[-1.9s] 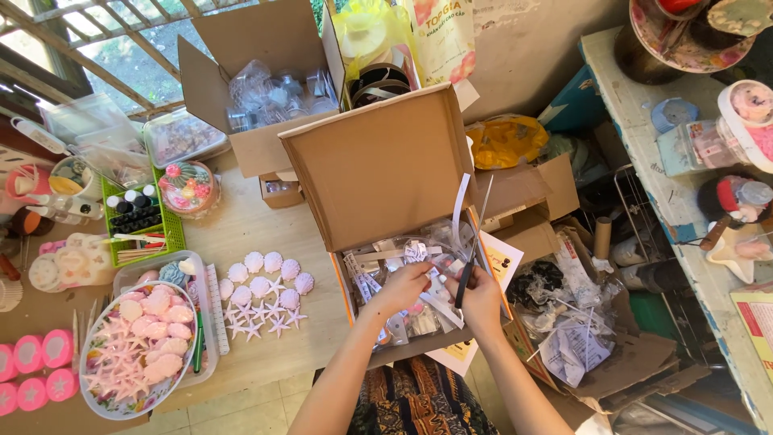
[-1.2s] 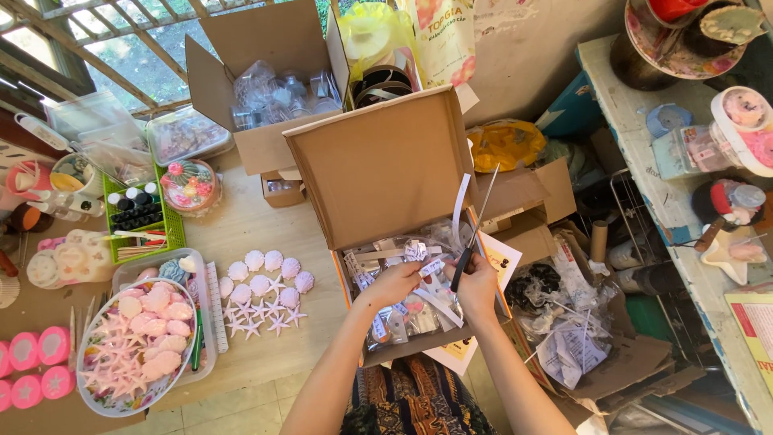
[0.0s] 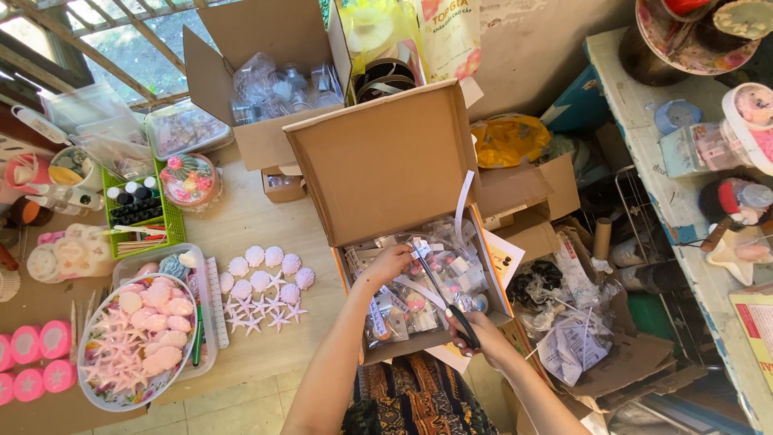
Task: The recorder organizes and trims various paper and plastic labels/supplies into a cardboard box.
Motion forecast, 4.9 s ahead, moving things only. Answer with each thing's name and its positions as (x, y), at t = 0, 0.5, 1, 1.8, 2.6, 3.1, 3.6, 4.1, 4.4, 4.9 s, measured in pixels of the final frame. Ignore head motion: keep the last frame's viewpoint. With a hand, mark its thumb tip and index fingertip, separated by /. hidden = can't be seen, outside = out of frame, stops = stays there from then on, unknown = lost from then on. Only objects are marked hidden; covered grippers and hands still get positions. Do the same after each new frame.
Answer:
black-handled scissors: (446, 302) (446, 300) (445, 298) (449, 294) (458, 254) (457, 250) (459, 282) (451, 302) stops
small white printed label strip: (419, 251) (420, 251) (418, 251) (408, 253) (430, 262) (427, 271) (414, 251) (424, 248) stops
left hand: (411, 257)/(415, 263) (413, 257)/(416, 266) (411, 257)/(414, 265) (401, 255)/(404, 263) (422, 282)/(425, 257) (415, 275)/(424, 268) (406, 253)/(409, 257) (414, 253)/(417, 261) stops
right hand: (450, 314)/(456, 335) (451, 313)/(457, 335) (449, 311)/(455, 333) (455, 300)/(458, 323) (439, 270)/(448, 267) (438, 267)/(448, 264) (454, 293)/(457, 311) (455, 314)/(459, 334) stops

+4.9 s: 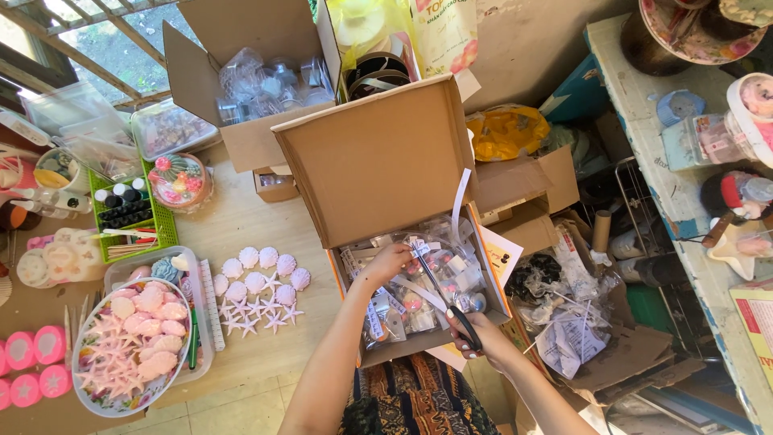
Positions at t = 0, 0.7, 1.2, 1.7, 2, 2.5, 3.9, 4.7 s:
black-handled scissors: (447, 302) (443, 299) (446, 290) (465, 260) (465, 256) (462, 302) (445, 298) (470, 265)
small white printed label strip: (420, 250) (416, 251) (400, 256) (431, 271) (431, 274) (417, 250) (417, 250) (429, 276)
left hand: (412, 257)/(414, 266) (401, 266)/(410, 265) (395, 258)/(401, 265) (423, 281)/(424, 251) (422, 281)/(428, 273) (407, 258)/(411, 261) (409, 257)/(410, 265) (417, 281)/(422, 268)
right hand: (451, 315)/(457, 336) (446, 310)/(454, 332) (462, 293)/(458, 326) (442, 279)/(452, 274) (445, 274)/(452, 269) (459, 304)/(458, 325) (445, 310)/(455, 331) (446, 290)/(453, 290)

